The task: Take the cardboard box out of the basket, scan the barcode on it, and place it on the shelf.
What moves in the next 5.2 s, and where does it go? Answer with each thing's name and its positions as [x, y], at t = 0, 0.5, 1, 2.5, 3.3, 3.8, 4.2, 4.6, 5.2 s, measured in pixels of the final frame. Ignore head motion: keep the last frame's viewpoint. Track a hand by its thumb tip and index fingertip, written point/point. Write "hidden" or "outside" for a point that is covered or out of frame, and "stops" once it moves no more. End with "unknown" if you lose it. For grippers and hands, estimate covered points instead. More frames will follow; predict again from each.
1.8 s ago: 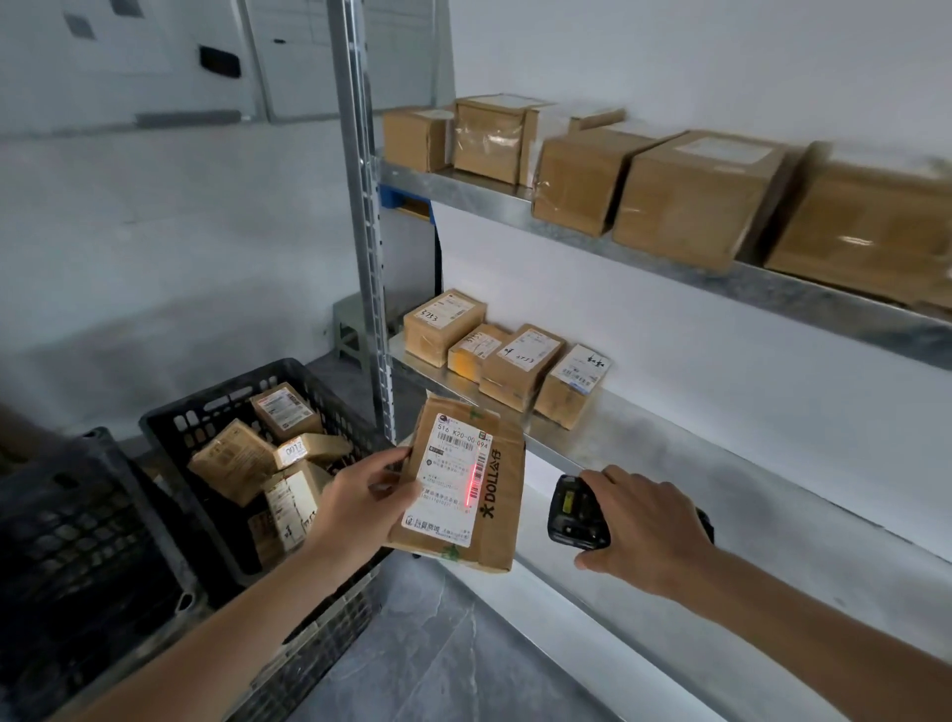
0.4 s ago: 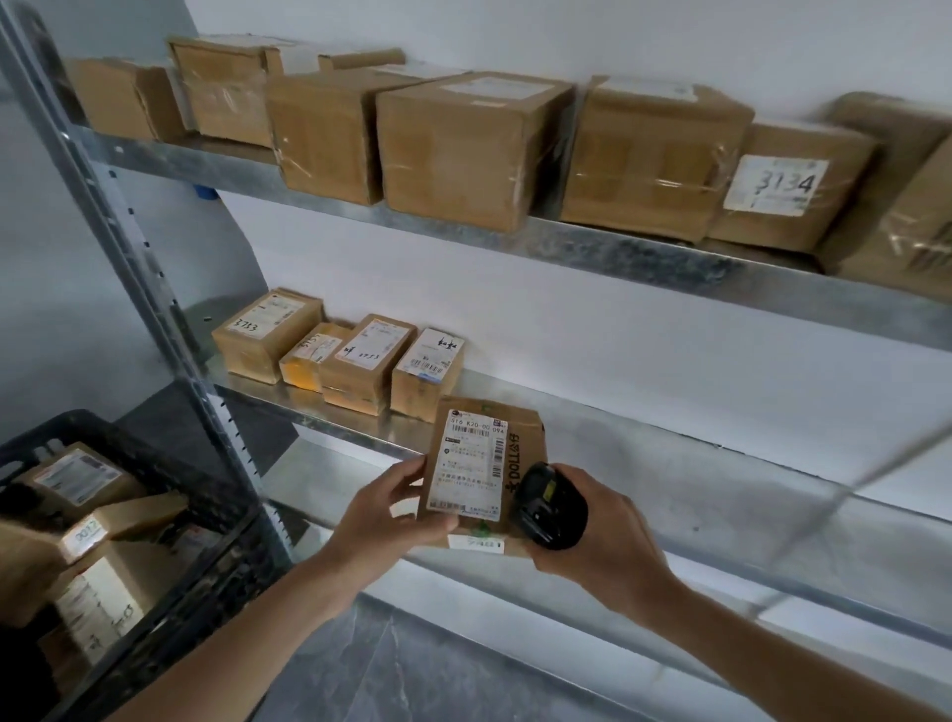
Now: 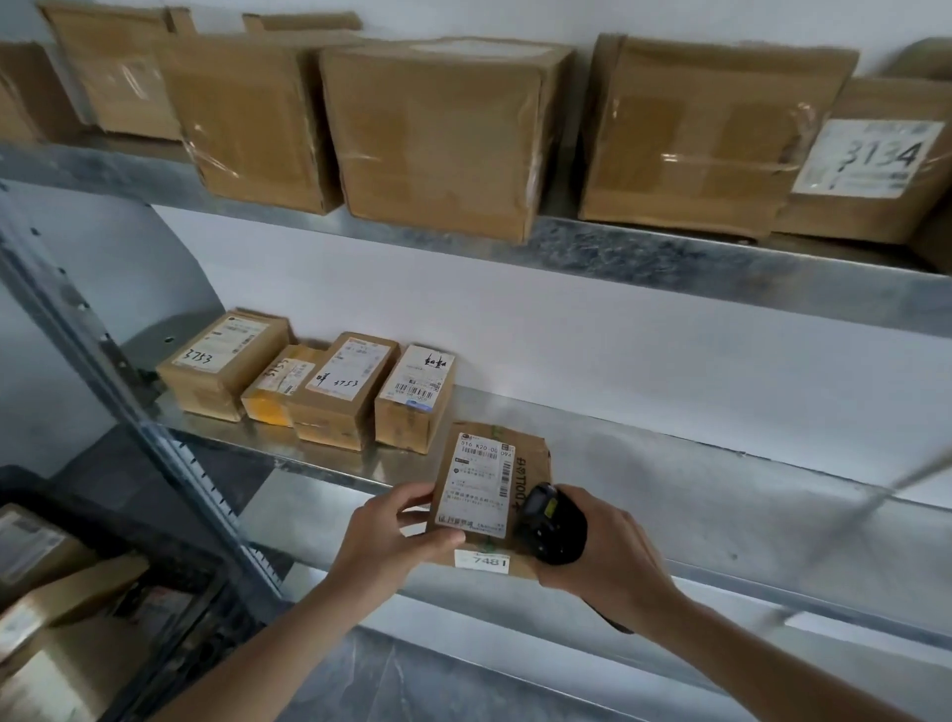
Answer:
black handheld barcode scanner: [553, 525] [524, 480] [520, 454] outside [52, 666] [20, 648] outside outside outside
flat cardboard box with DOLL print: [489, 496] [483, 450] [480, 424] hidden hidden hidden [470, 435] stops
cardboard box with split white label and red print: [62, 673] [62, 673] [62, 673] [62, 673] [73, 715] [42, 699] outside outside outside
left hand: [465, 539]/[450, 490] [459, 486]/[448, 446] [458, 454]/[442, 436] outside outside outside outside outside outside
right hand: [527, 569]/[536, 506] [500, 508]/[520, 472] [497, 475]/[517, 443] outside [52, 713]/[66, 659] [14, 702]/[10, 664] outside outside outside

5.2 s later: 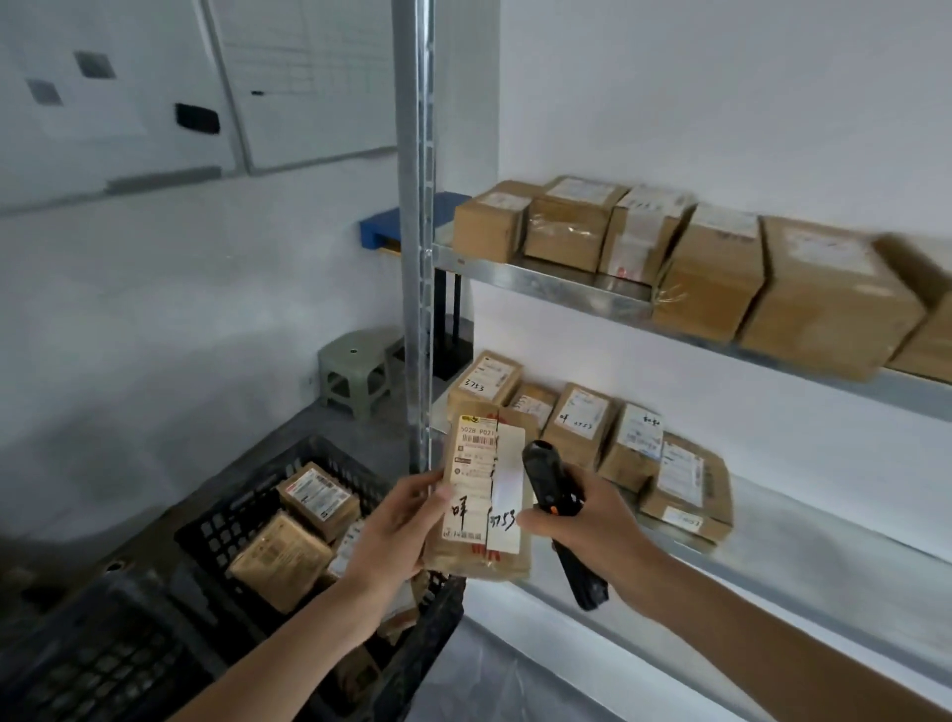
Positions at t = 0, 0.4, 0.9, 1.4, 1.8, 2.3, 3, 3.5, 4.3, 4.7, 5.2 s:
black handheld barcode scanner: [556, 494] [634, 449] [699, 421] [697, 393] [721, 416] [747, 461] [757, 498] [780, 507] [799, 555] [808, 559] [795, 576]
cardboard box with split white label and red print: [485, 491] [549, 446] [602, 418] [590, 433] [608, 442] [608, 479] [627, 507] [644, 490] [662, 501] [660, 502] [628, 499]
left hand: [450, 489]/[453, 480] [513, 447]/[504, 424] [560, 426]/[540, 389] [554, 431]/[541, 417] [581, 450]/[540, 438] [496, 399]/[523, 439] [525, 432]/[540, 475] [559, 444]/[568, 454] [612, 458]/[588, 436] [611, 465]/[573, 436] [567, 453]/[551, 427]
right hand: [516, 522]/[524, 485] [588, 477]/[601, 447] [649, 451]/[656, 411] [646, 421]/[653, 363] [665, 439]/[676, 383] [710, 506]/[701, 449] [717, 539]/[705, 477] [737, 544]/[731, 486] [744, 582]/[738, 522] [749, 591]/[744, 528] [771, 636]/[752, 527]

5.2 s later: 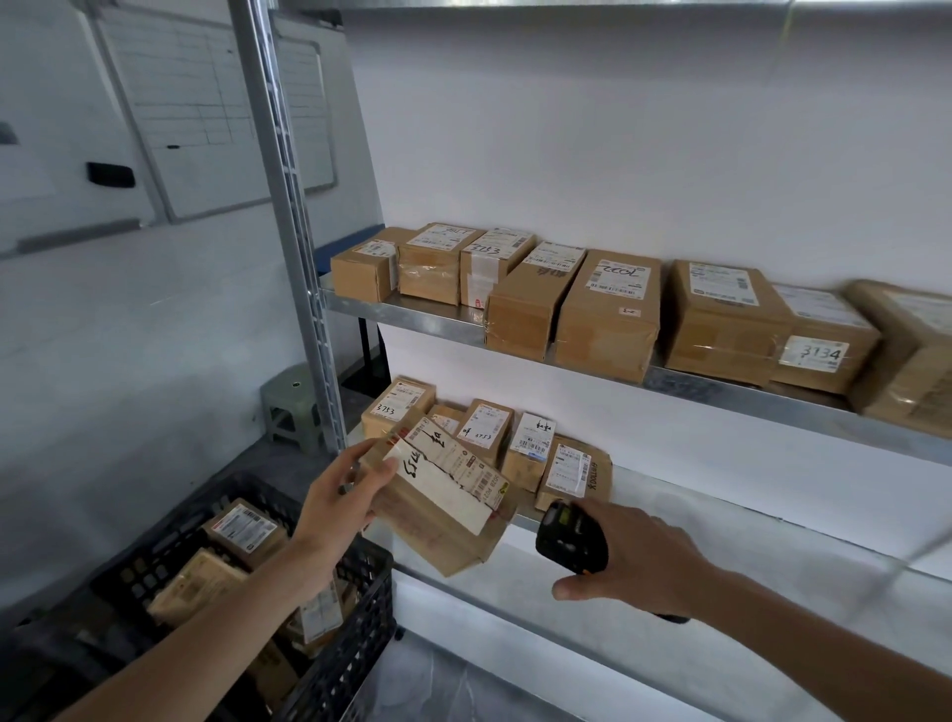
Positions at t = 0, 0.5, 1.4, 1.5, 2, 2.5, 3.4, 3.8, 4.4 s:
black handheld barcode scanner: [574, 539] [614, 545] [663, 536] [666, 536] [683, 529] [697, 525] [719, 518] [707, 526] [695, 529]
cardboard box with split white label and red print: [442, 493] [469, 491] [523, 471] [528, 469] [560, 464] [624, 492] [685, 488] [674, 491] [668, 497]
left hand: [398, 461]/[391, 441] [433, 454]/[418, 435] [477, 439]/[461, 415] [481, 436]/[466, 412] [514, 433]/[496, 408] [577, 454]/[561, 439] [656, 491]/[659, 467] [658, 511]/[642, 472] [645, 538]/[630, 487]
right hand: [545, 586]/[554, 505] [595, 596]/[602, 520] [646, 586]/[660, 523] [649, 585]/[661, 523] [667, 575]/[675, 513] [674, 570]/[673, 495] [696, 548]/[703, 502] [686, 554]/[690, 506] [680, 554]/[682, 512]

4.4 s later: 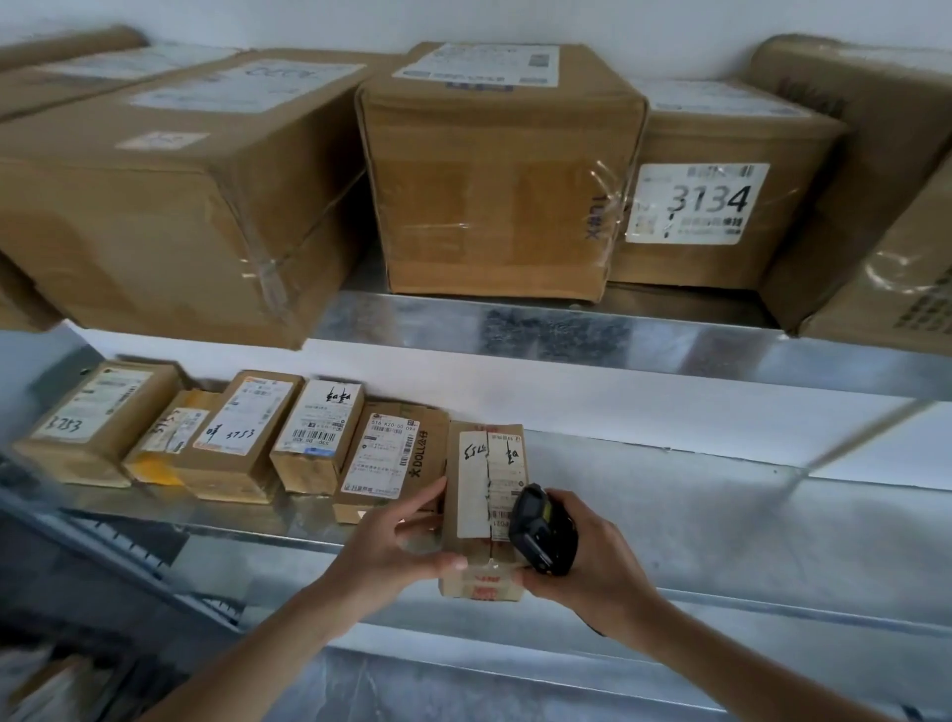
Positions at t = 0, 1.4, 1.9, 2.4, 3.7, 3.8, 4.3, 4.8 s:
black handheld barcode scanner: [543, 531] [269, 493] outside outside outside outside outside outside
cardboard box with split white label and red print: [485, 508] [449, 449] stops
left hand: [464, 572]/[449, 481] [136, 566]/[121, 526] outside outside outside outside outside outside
right hand: [520, 582]/[526, 504] [228, 565]/[251, 441] outside outside outside outside outside outside

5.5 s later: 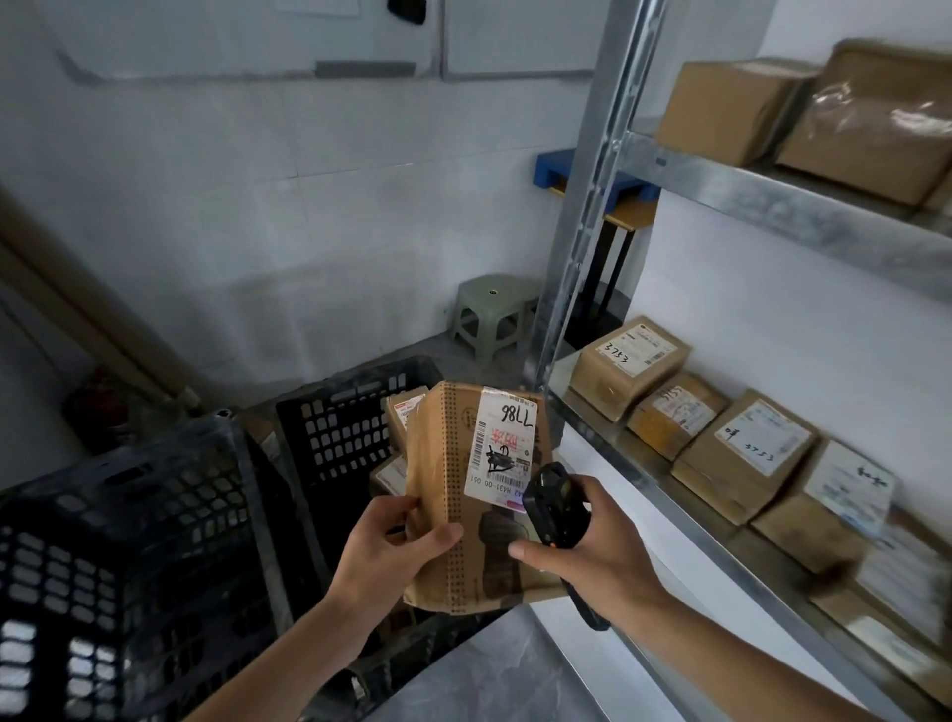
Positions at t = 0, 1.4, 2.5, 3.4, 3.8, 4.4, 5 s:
black handheld barcode scanner: [558, 511] outside hidden hidden outside outside outside
cardboard box marked 7786: [479, 497] [764, 714] hidden hidden outside outside outside
left hand: [467, 527]/[426, 500] outside/[602, 621] unknown
right hand: [506, 551]/[544, 486] outside unknown

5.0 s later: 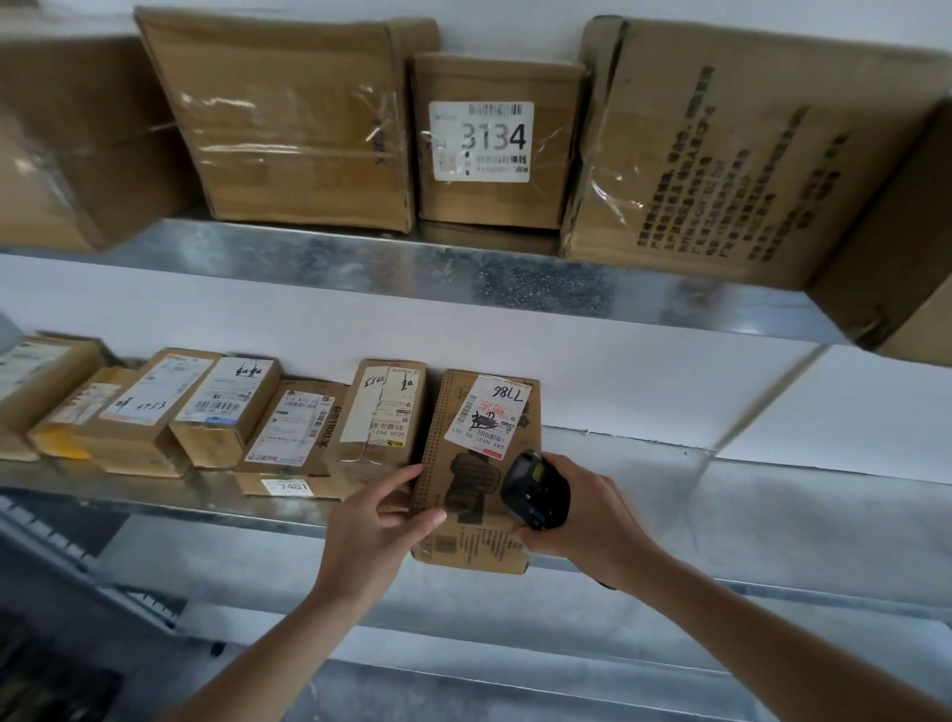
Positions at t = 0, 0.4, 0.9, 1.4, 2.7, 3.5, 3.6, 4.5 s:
black handheld barcode scanner: [535, 491] [548, 496] [99, 698] outside outside outside outside outside
left hand: [443, 518]/[423, 469] [395, 544]/[376, 504] outside outside outside outside outside outside
right hand: [520, 533]/[523, 468] [526, 558]/[540, 481] outside/[109, 658] outside outside outside outside outside

